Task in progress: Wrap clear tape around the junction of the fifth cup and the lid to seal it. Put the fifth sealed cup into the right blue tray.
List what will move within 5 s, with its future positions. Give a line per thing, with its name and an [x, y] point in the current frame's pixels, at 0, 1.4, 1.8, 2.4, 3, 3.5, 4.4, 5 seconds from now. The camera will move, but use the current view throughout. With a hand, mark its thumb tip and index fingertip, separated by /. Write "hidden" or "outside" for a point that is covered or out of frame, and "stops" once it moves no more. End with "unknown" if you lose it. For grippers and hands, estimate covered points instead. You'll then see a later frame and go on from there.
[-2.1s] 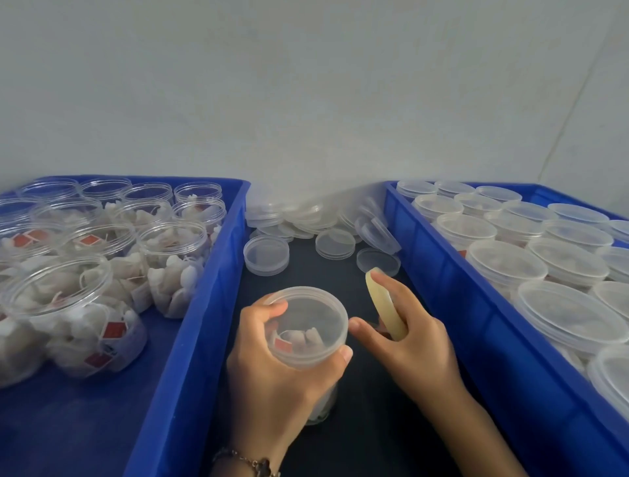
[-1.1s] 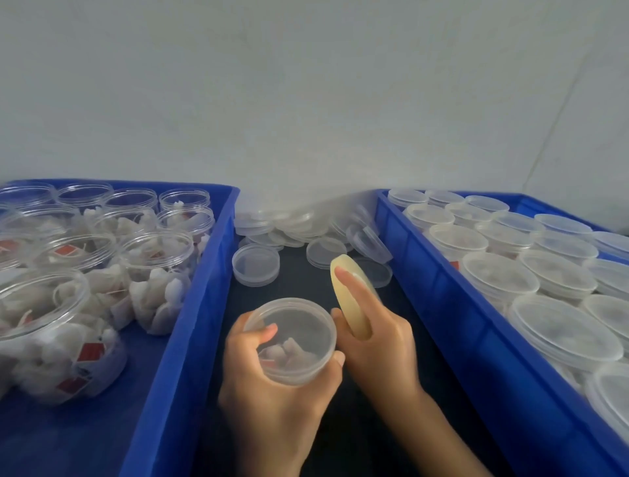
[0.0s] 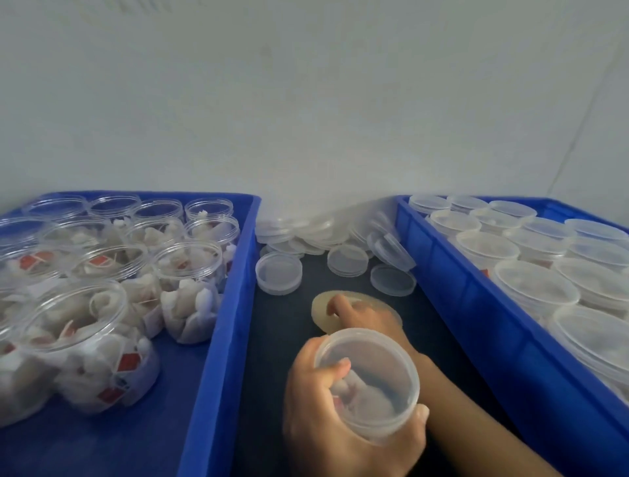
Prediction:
lidded clear plastic cup of tea bags: [366, 393] [370, 400] [354, 396] [475, 315] outside [582, 174] [552, 211] [552, 211]
roll of clear tape: [356, 315] [362, 328] stops
left hand: [418, 399]/[360, 347] [428, 419]/[348, 346] [416, 416]/[336, 347] [550, 334]/[435, 232] outside [579, 177]/[568, 146] [426, 193]/[411, 185] [40, 315]/[38, 325]
right hand: [318, 334]/[330, 307] [424, 388]/[420, 396] [387, 356]/[389, 355] [462, 391]/[494, 276] outside [566, 175]/[598, 149] [481, 214]/[471, 196] [86, 349]/[81, 280]

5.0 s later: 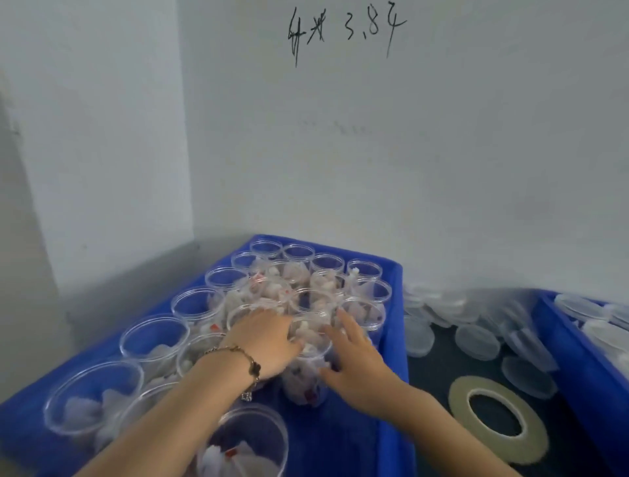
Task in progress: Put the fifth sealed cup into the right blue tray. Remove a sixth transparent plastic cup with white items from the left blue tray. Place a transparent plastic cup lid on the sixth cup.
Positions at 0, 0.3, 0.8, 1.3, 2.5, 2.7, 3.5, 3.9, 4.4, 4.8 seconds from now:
clear plastic cup of tea bags with red tags: [307, 369] [308, 350] [471, 315] [485, 427] [491, 433] [492, 434] [490, 435] [483, 430] stops
translucent round plastic lid: [529, 377] [529, 377] [529, 377] [529, 377] [529, 377] [534, 395] [491, 387] [480, 399] [480, 404] [477, 404]
left hand: [302, 335]/[293, 339] [310, 354]/[307, 345] [528, 347]/[423, 240] [536, 457]/[461, 399] [547, 469]/[456, 391] [546, 468]/[455, 392] [550, 471]/[455, 393] [547, 471]/[460, 392] [544, 472]/[460, 395] [530, 468]/[467, 401]
right hand: [318, 363]/[315, 316] [312, 361]/[312, 344] [461, 355]/[478, 326] [524, 454]/[539, 401] [541, 387]/[535, 371] [541, 419]/[533, 415] [507, 368]/[500, 364] [463, 436]/[447, 359] [464, 436]/[444, 371] [459, 430]/[440, 380]

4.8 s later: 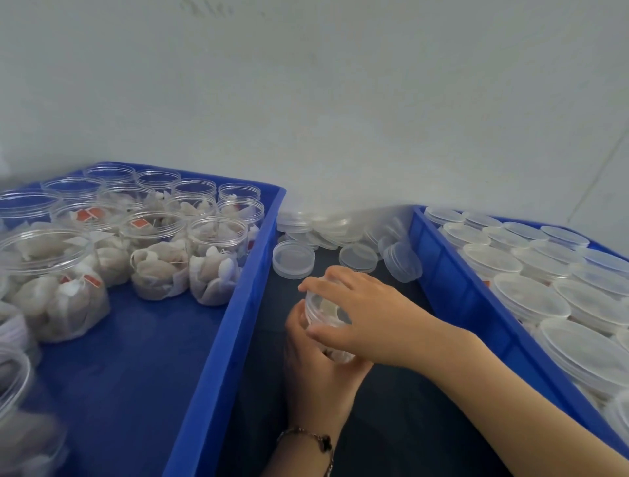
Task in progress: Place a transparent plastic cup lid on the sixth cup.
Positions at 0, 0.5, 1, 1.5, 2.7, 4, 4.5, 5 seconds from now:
clear plastic cup of tea bags with red tags: [334, 328] [333, 329] [347, 342] [344, 339] [337, 332] [349, 343] [338, 342] [343, 335]
translucent round plastic lid: [336, 304] [342, 304] [364, 291] [332, 308] [328, 301] [345, 311] [336, 313] [343, 308]
left hand: [377, 351]/[320, 300] [370, 347]/[315, 310] [388, 364]/[329, 288] [391, 358]/[328, 281] [364, 361]/[328, 301] [387, 362]/[314, 282] [378, 364]/[333, 305] [386, 363]/[322, 294]
right hand: [302, 327]/[291, 282] [301, 324]/[289, 279] [344, 325]/[305, 262] [317, 326]/[289, 282] [297, 308]/[314, 280] [333, 321]/[312, 285] [300, 319]/[287, 284] [371, 268]/[358, 252]

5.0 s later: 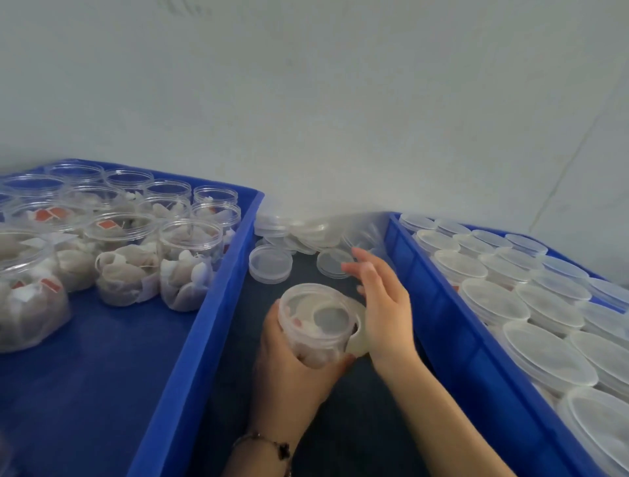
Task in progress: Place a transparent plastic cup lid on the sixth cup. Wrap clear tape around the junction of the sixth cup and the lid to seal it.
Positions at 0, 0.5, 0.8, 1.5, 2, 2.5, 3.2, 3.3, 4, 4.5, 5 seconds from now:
roll of clear tape: [336, 322] [350, 322] [384, 346] [380, 360] [372, 353] [366, 350] [363, 352] [363, 351] [359, 351] [379, 344] [373, 341]
clear plastic cup of tea bags with red tags: [316, 339] [298, 329] [303, 320] stops
translucent round plastic lid: [316, 313] [300, 300] [302, 286] stops
left hand: [359, 367]/[297, 299] [331, 357]/[267, 311] [313, 333]/[285, 310] [368, 358]/[357, 354] [358, 358]/[351, 345] [352, 359]/[346, 366] [349, 354]/[361, 352] [348, 354]/[356, 356] [351, 353]/[359, 348] [320, 350]/[331, 361] [330, 334]/[334, 329]
right hand: [345, 273]/[333, 257] [342, 335]/[341, 315] [428, 316]/[405, 328] [414, 322]/[393, 340] [406, 322]/[388, 345] [397, 321]/[380, 343] [384, 326]/[373, 345] [385, 325]/[372, 345] [388, 323]/[378, 340] [408, 318]/[397, 335] [384, 323]/[374, 344]

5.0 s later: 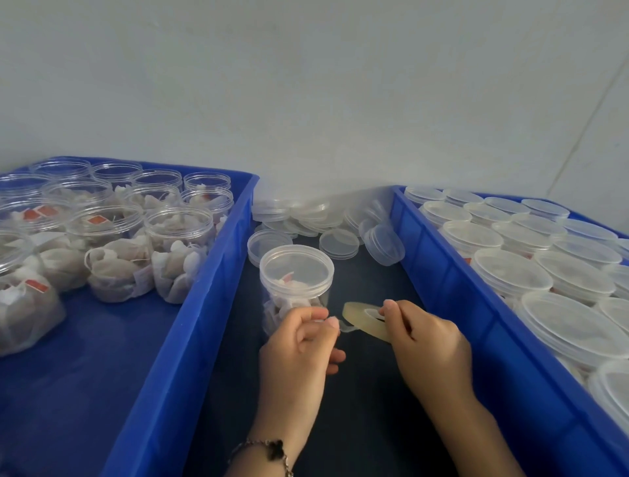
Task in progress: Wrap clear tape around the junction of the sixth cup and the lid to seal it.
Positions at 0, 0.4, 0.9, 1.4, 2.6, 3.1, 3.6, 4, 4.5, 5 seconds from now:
roll of clear tape: [378, 323] [377, 320] [370, 316] [387, 306] [390, 315] [387, 316] [385, 303] [387, 309] [405, 315] [411, 321]
left hand: [331, 318]/[334, 312] [330, 319]/[338, 322] [312, 308]/[306, 307] [268, 290]/[280, 305] [276, 299]/[279, 308] [269, 305]/[275, 318] [270, 292]/[271, 291] [275, 305]/[286, 298] [266, 294]/[281, 283] [370, 314]/[363, 299]
right hand: [390, 303]/[381, 325] [388, 301]/[375, 311] [355, 329]/[364, 322] [378, 316]/[385, 304] [386, 311]/[382, 298] [379, 308]/[377, 295] [375, 295]/[393, 264] [381, 299]/[393, 267] [400, 296]/[410, 264] [404, 317]/[399, 268]

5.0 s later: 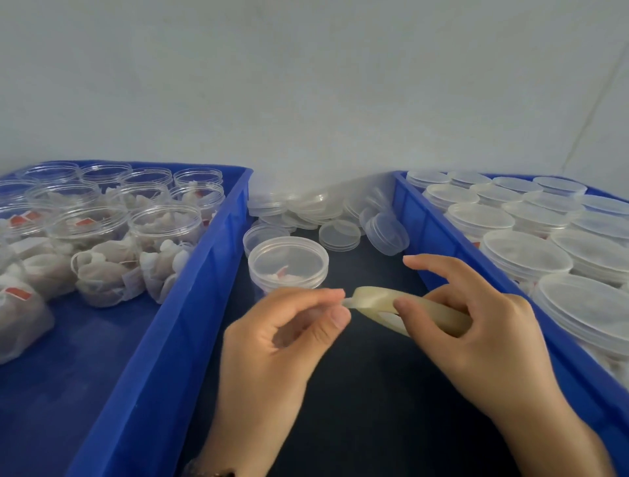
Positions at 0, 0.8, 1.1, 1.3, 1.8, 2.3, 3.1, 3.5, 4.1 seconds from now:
roll of clear tape: [411, 314] [403, 328] [408, 324] [406, 319] [394, 317] [393, 317] [393, 314] [389, 310] [382, 334]
clear plastic cup of tea bags with red tags: [288, 287] [288, 287] [288, 287] [288, 287] [288, 287] [288, 287] [288, 287] [287, 300] [276, 303]
left hand: [363, 308]/[355, 292] [293, 304]/[283, 305] [288, 309]/[280, 273] [271, 291]/[273, 283] [265, 282]/[265, 290] [264, 287]/[260, 285] [245, 277]/[237, 271] [313, 303]/[265, 250] [317, 319]/[254, 252]
right hand: [402, 310]/[397, 254] [387, 314]/[388, 275] [393, 306]/[397, 277] [390, 302]/[392, 269] [381, 310]/[381, 277] [376, 310]/[377, 282] [380, 309]/[376, 282] [373, 317]/[360, 263] [361, 353]/[353, 301]

